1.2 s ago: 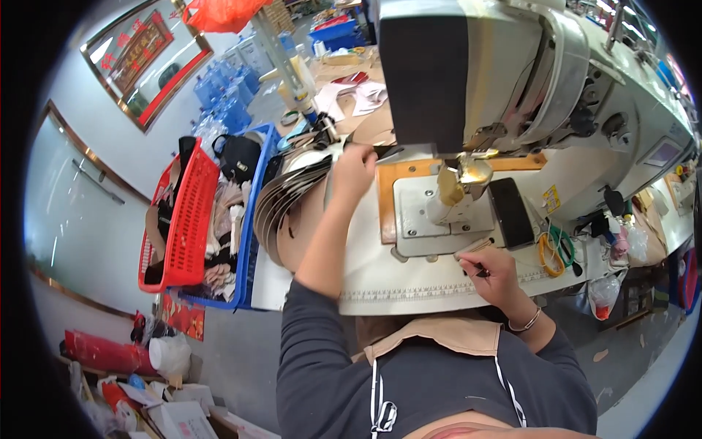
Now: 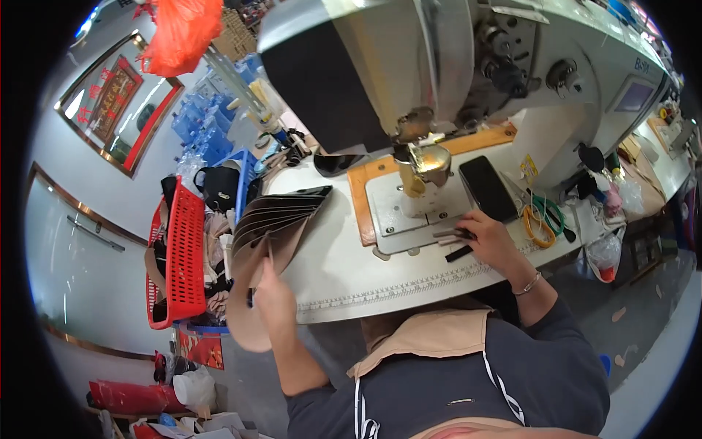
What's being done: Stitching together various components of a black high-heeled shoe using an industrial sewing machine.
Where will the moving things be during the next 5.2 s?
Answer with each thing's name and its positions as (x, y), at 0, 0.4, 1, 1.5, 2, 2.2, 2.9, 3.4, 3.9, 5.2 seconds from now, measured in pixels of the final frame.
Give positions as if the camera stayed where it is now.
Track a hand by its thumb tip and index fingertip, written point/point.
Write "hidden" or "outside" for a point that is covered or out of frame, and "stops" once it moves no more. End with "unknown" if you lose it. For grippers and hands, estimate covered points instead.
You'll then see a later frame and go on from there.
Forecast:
black shoe upper with beige lining: (259, 283) (318, 252) (321, 251) (321, 251) (321, 251) (321, 251) (321, 251) (312, 261) (345, 257) (374, 231)
small black strip with beige backing: hidden (447, 227) (441, 244) (430, 244) (426, 251) (424, 257) (418, 245) (412, 236) (400, 250) (405, 230)
black thread snips: (465, 234) (466, 226) (461, 243) (443, 257) (440, 255) (437, 262) (442, 273) (448, 221) (437, 233) (431, 213)
left hand: (278, 277)/(270, 257) (379, 255)/(372, 239) (428, 250)/(428, 243) (421, 247)/(420, 245) (421, 258)/(423, 253) (420, 258)/(416, 257) (396, 245)/(398, 247) (362, 236)/(348, 237) (396, 260)/(391, 256) (395, 254)/(391, 228)
right hand: (467, 240)/(460, 227) (472, 232)/(466, 222) (455, 252)/(452, 241) (439, 251)/(433, 241) (430, 260)/(430, 249) (427, 262)/(425, 253) (443, 247)/(433, 241) (422, 234)/(426, 233) (410, 250)/(416, 248) (410, 227)/(396, 218)

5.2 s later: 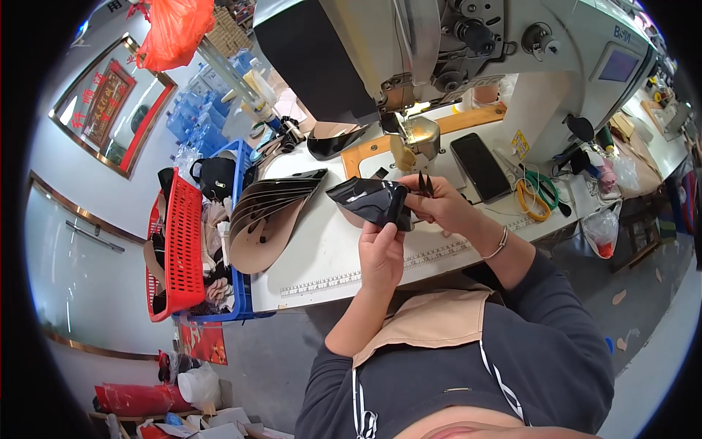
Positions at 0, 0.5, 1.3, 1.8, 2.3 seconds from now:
black shoe upper with beige lining: (369, 202) (354, 209) (361, 201) (356, 198) (372, 198)
small black strip with beige backing: (399, 202) (380, 235) (386, 210) (380, 215) (393, 211)
black thread snips: (424, 185) (401, 286) (413, 187) (408, 236) (433, 194)
left hand: (390, 225)/(386, 201) (377, 227)/(362, 207) (380, 223)/(362, 196) (380, 219)/(357, 194) (384, 222)/(372, 195)
right hand: (404, 199)/(390, 191) (396, 257)/(388, 250) (386, 198)/(405, 195) (397, 221)/(399, 217) (406, 196)/(413, 197)

